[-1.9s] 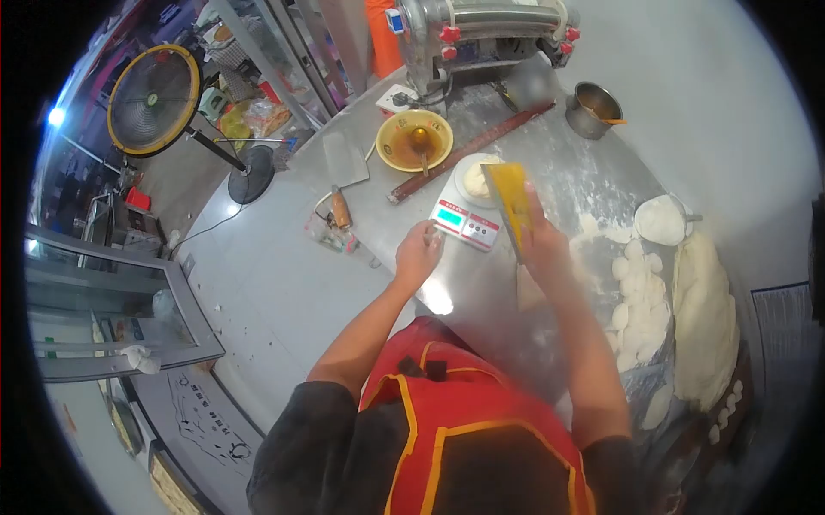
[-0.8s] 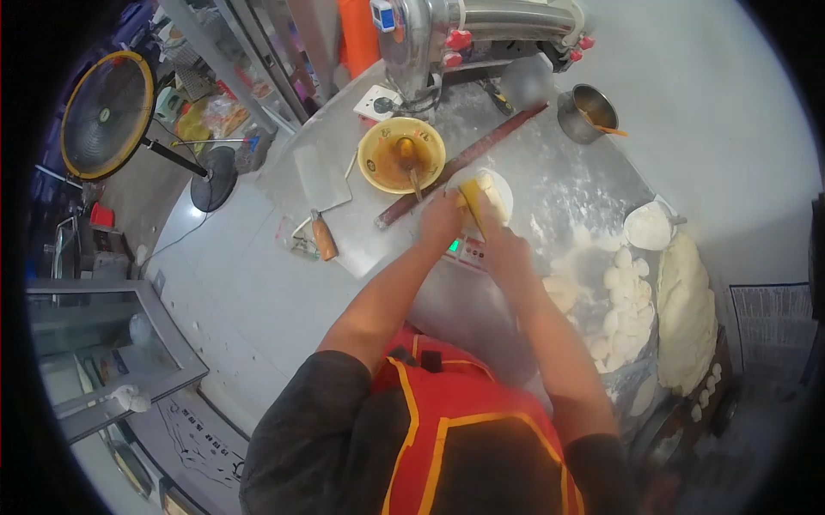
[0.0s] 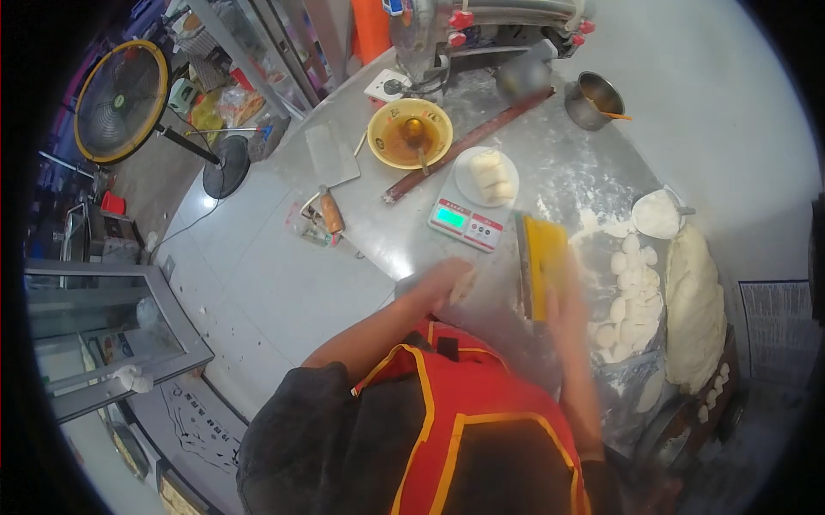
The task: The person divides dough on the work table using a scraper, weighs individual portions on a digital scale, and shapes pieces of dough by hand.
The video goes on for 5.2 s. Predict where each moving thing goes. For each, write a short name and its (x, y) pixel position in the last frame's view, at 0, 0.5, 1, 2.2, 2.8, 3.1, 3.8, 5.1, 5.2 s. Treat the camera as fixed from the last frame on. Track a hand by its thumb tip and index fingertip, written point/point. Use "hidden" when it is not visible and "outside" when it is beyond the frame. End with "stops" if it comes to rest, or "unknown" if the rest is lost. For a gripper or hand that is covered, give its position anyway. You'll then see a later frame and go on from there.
yellow dough scraper: (541, 267) (531, 230) (601, 270) (640, 298) (565, 268) (555, 248) (554, 256) (609, 294) (618, 300)
dough portion: (490, 176) (490, 176) (506, 176) (648, 169) stops
dough portion: hidden hidden hidden hidden (538, 288) (535, 276) (493, 175) (514, 174) (549, 176)
left hand: (469, 265)/(473, 270) (467, 244)/(463, 241) (507, 177)/(508, 157) (597, 212)/(586, 211) (542, 281)/(534, 257) (532, 270)/(531, 249) (469, 201)/(451, 187) (516, 170)/(509, 161) (554, 165)/(545, 165)
right hand: (557, 288)/(575, 248) (550, 253)/(564, 211) (607, 296)/(635, 272) (637, 325)/(658, 310) (569, 304)/(585, 269) (561, 281)/(574, 247) (554, 281)/(576, 247) (609, 317)/(636, 301) (615, 322)/(642, 310)

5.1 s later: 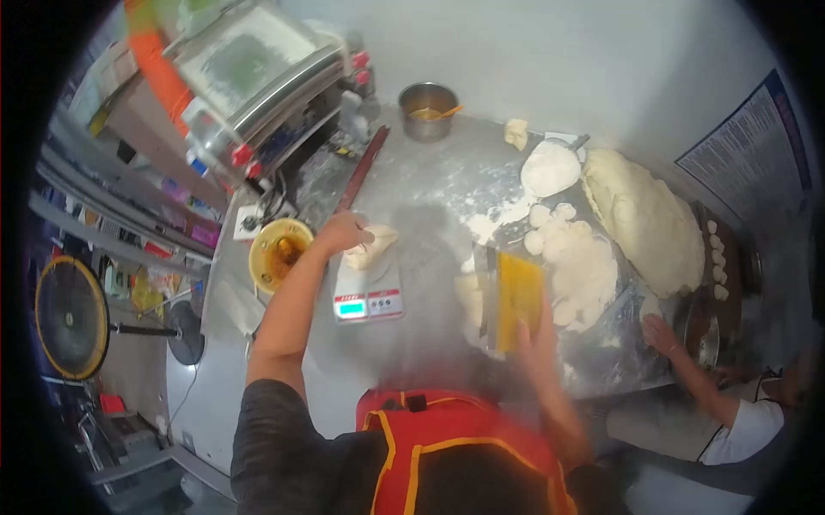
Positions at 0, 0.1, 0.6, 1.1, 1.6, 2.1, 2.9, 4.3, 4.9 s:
yellow dough scraper: (513, 300) (529, 298) (562, 269) (557, 262) (503, 289) (487, 286) (489, 290) (434, 304) (428, 295)
dough portion: (371, 245) (401, 227) (490, 126) stops
dough portion: hidden hidden hidden hidden (477, 290) (458, 301) (355, 256) (355, 256) (361, 254)
left hand: (371, 240)/(365, 233) (400, 214)/(396, 216) (495, 122)/(480, 120) (465, 218)/(458, 215) (483, 303)/(466, 279) (456, 296)/(440, 281) (374, 341)/(380, 339) (327, 239)/(320, 222) (356, 251)/(343, 243)
right hand: (525, 321)/(547, 289) (538, 319)/(561, 290) (568, 291)/(588, 270) (569, 288)/(586, 257) (520, 319)/(522, 285) (504, 311)/(504, 274) (503, 308)/(499, 275) (456, 318)/(458, 278) (449, 310)/(452, 268)

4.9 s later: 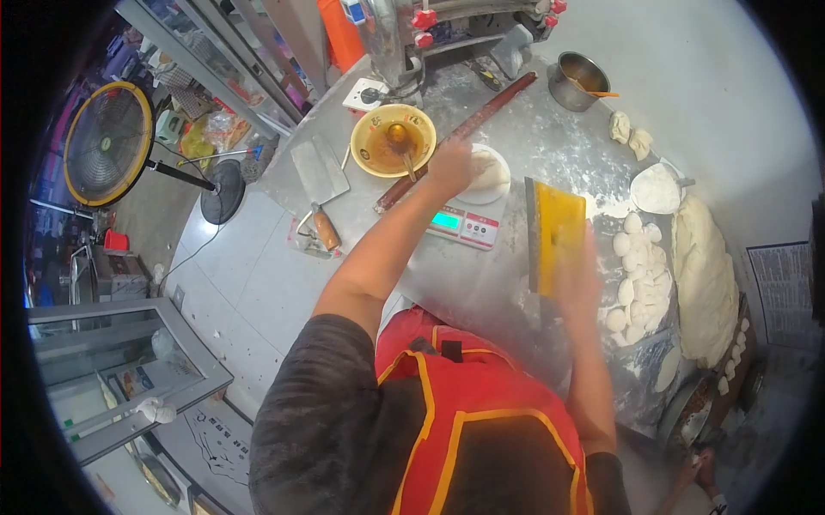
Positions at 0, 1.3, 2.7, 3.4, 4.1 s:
yellow dough scraper: (556, 238) (484, 185) (585, 289) (622, 297) (649, 303)
dough portion: (485, 173) (468, 173) (483, 174) (567, 146) (593, 134)
left hand: (480, 168)/(469, 155) (470, 184)/(467, 174) (460, 185)/(460, 161) (573, 143)/(565, 141) (605, 215)/(595, 215)
right hand: (567, 261)/(592, 224) (510, 220)/(503, 173) (591, 312)/(620, 285) (624, 318)/(649, 301) (646, 323)/(667, 312)

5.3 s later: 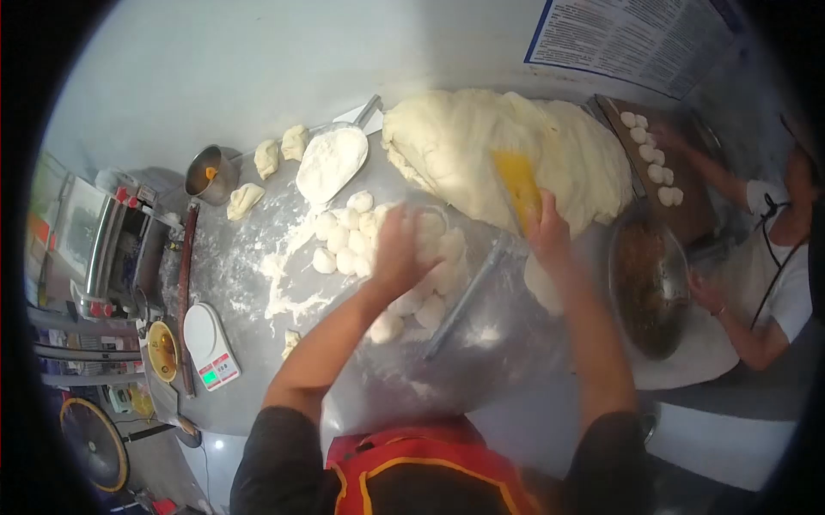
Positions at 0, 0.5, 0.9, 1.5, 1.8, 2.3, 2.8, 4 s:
yellow dough scraper: (517, 188) (470, 159) (419, 144) (508, 203) (451, 214) (436, 230) (419, 249) (320, 414)
long dough slab: hidden (425, 167) (420, 178) (435, 180) (430, 156) (407, 129) (224, 129) (261, 390)
left hand: (439, 259)/(418, 207) (466, 195)/(450, 162) (449, 208)/(435, 184) (403, 155)/(404, 150) (402, 122)/(399, 120) (391, 111)/(389, 102) (165, 91)/(188, 54) (235, 402)/(233, 375)
right hand: (532, 209)/(538, 195) (494, 182)/(491, 151) (440, 156)/(422, 133) (532, 216)/(523, 186) (487, 236)/(473, 205) (413, 162)/(398, 143) (456, 274)/(445, 231) (338, 430)/(330, 394)

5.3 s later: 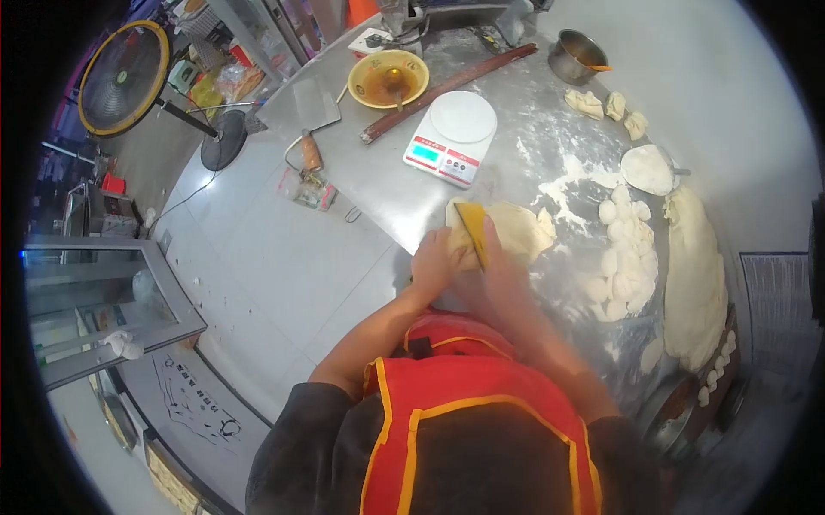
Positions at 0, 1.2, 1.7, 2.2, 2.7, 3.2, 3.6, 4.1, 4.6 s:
yellow dough scraper: (472, 230) (518, 257) (541, 188) (474, 115) (489, 221) (462, 222) (466, 220) (513, 242) (544, 237)
dough portion: (458, 238) (467, 115) stops
left hand: (463, 254)/(448, 230) (457, 107)/(457, 97) (393, 132)/(395, 127) (419, 110)/(418, 99) (459, 215)/(458, 206) (447, 216)/(445, 210) (445, 113)/(445, 107) (444, 78)/(443, 66) (452, 115)/(464, 82)
right hand: (486, 264)/(491, 222) (531, 282)/(550, 248) (556, 212)/(576, 173) (494, 126)/(503, 80) (499, 238)/(520, 196) (467, 257)/(478, 218) (474, 251)/(485, 217) (519, 269)/(544, 236) (552, 264)/(583, 232)

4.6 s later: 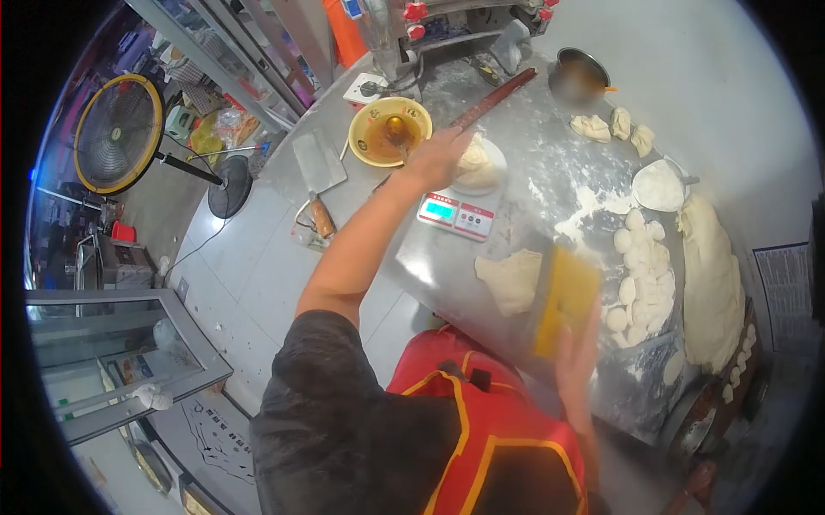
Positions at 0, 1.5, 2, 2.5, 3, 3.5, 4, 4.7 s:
yellow dough scraper: (565, 303) (461, 173) (509, 229) (563, 292) (600, 304) (593, 285) (599, 291) (547, 300)
dough portion: (474, 161) (471, 161) (471, 161) (471, 161) (471, 161) (480, 152) (554, 109) (561, 114)
long dough slab: (511, 281) (511, 281) (511, 281) (511, 281) (511, 281) (511, 281) (511, 281) (536, 280)
left hand: (461, 171)/(470, 134) (447, 185)/(444, 180) (428, 196)/(424, 194) (450, 272)/(453, 269) (442, 237)/(437, 224) (482, 154)/(469, 135) (547, 113)/(549, 98) (512, 304)/(510, 265)
right hand: (574, 327)/(602, 294) (492, 205)/(470, 161) (538, 254)/(532, 211) (582, 311)/(598, 271) (610, 320)/(629, 289) (602, 307)/(622, 278) (605, 315)/(631, 295) (549, 341)/(568, 310)

